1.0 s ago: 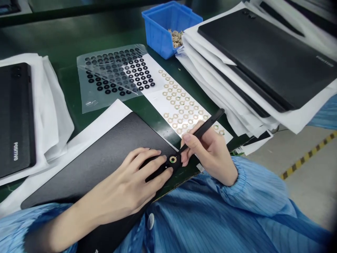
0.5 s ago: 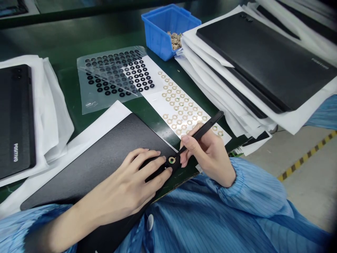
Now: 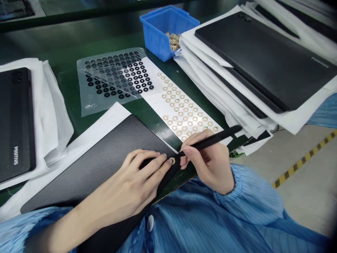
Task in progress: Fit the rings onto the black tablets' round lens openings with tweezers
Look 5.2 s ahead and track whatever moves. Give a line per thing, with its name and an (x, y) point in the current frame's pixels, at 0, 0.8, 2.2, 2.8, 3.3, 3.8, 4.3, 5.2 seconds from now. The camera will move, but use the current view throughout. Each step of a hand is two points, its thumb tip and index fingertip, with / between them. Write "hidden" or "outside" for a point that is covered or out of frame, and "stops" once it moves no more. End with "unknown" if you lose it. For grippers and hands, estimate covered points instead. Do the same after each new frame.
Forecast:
black tweezers: (209, 141) (216, 146) outside (129, 100) (130, 94) (100, 70) (100, 76) (124, 75)
left hand: (159, 179)/(172, 163) (157, 170)/(163, 157) (158, 170)/(162, 162) (143, 153)/(148, 154) (94, 85)/(116, 105) (95, 82)/(104, 85) (100, 84)/(107, 87) (86, 104)/(76, 105)
right hand: (183, 146)/(187, 150) (184, 154)/(191, 155) outside (130, 102)/(126, 102) (132, 92)/(127, 94) (100, 78)/(107, 86) (105, 87)/(114, 95) (120, 99)/(125, 104)

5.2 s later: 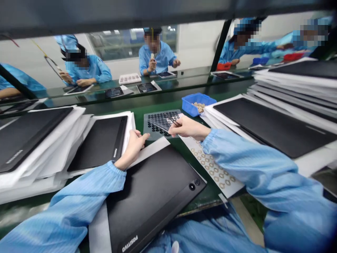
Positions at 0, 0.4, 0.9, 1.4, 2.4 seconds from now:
black tweezers: (175, 123) (206, 166) (204, 168) (203, 169) (186, 155)
left hand: (149, 133)/(145, 133) (179, 169)/(178, 168) (178, 168)/(178, 168) (178, 169)/(179, 168) (155, 146)/(150, 146)
right hand: (170, 133)/(172, 136) (200, 181)/(200, 182) (201, 181)/(201, 183) (199, 180)/(204, 182) (185, 159)/(189, 163)

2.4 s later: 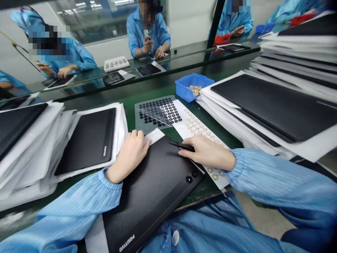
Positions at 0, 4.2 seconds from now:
black tweezers: (182, 146) outside
left hand: (149, 140)/(144, 140) (206, 146)/(201, 137)
right hand: (181, 151)/(186, 154) outside

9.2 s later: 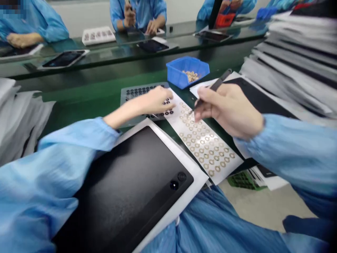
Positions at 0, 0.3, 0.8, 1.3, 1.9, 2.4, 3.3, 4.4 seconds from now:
black tweezers: (212, 91) (209, 151) (211, 156) (213, 156) (227, 165) (235, 172) (202, 32) (141, 101)
gold adhesive ring: (185, 117) (183, 180) (183, 178) (183, 178) (185, 175) (184, 174) hidden hidden
right hand: (193, 90)/(197, 105) (198, 150)/(198, 159) (203, 152)/(202, 159) (203, 153)/(203, 160) (206, 166)/(208, 168) (206, 171)/(210, 173) (196, 41)/(197, 37) (140, 105)/(145, 105)

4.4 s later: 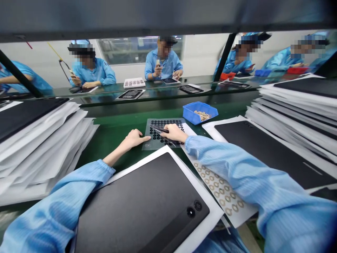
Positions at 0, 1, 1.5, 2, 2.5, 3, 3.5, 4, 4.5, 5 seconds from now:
black tweezers: (162, 131) (157, 131) (156, 132) (171, 132) (203, 188) (203, 189) (204, 193) (227, 181) (228, 183) (228, 184)
left hand: (150, 137)/(143, 137) (155, 136)/(153, 136) (155, 136)/(154, 137) (153, 135)/(144, 133) (182, 208)/(174, 216) (181, 207)/(175, 215) (182, 208)/(181, 215) (175, 213)/(203, 209) (178, 218)/(202, 209) (176, 216)/(203, 210)
right hand: (161, 134)/(164, 134) (156, 135)/(158, 139) (157, 137)/(160, 140) (173, 143)/(177, 147) (206, 208)/(206, 211) (204, 203)/(209, 210) (201, 203)/(214, 209) (212, 187)/(211, 190) (209, 190)/(209, 190) (208, 192)/(208, 192)

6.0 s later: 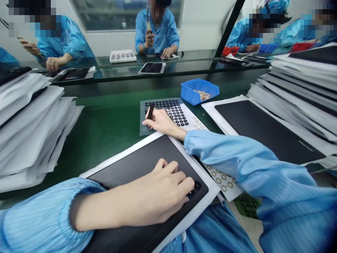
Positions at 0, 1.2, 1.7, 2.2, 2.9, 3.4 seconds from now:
black tweezers: (151, 112) (183, 131) (213, 110) (221, 121) (217, 133) (226, 155)
black tablet on white wrap: (142, 193) (149, 195) (90, 105) (93, 127) (107, 127) (107, 127)
black lens ring: (197, 186) (203, 190) (116, 60) hidden hidden hidden
left hand: (185, 196)/(178, 199) (158, 127)/(153, 136) (75, 73)/(79, 87) (94, 102)/(88, 105) (192, 150)/(191, 148) (190, 149)/(187, 150)
right hand: (141, 119)/(146, 119) (170, 146)/(176, 144) (196, 107)/(198, 116) (208, 125)/(207, 141) (201, 132)/(207, 137) (214, 150)/(215, 160)

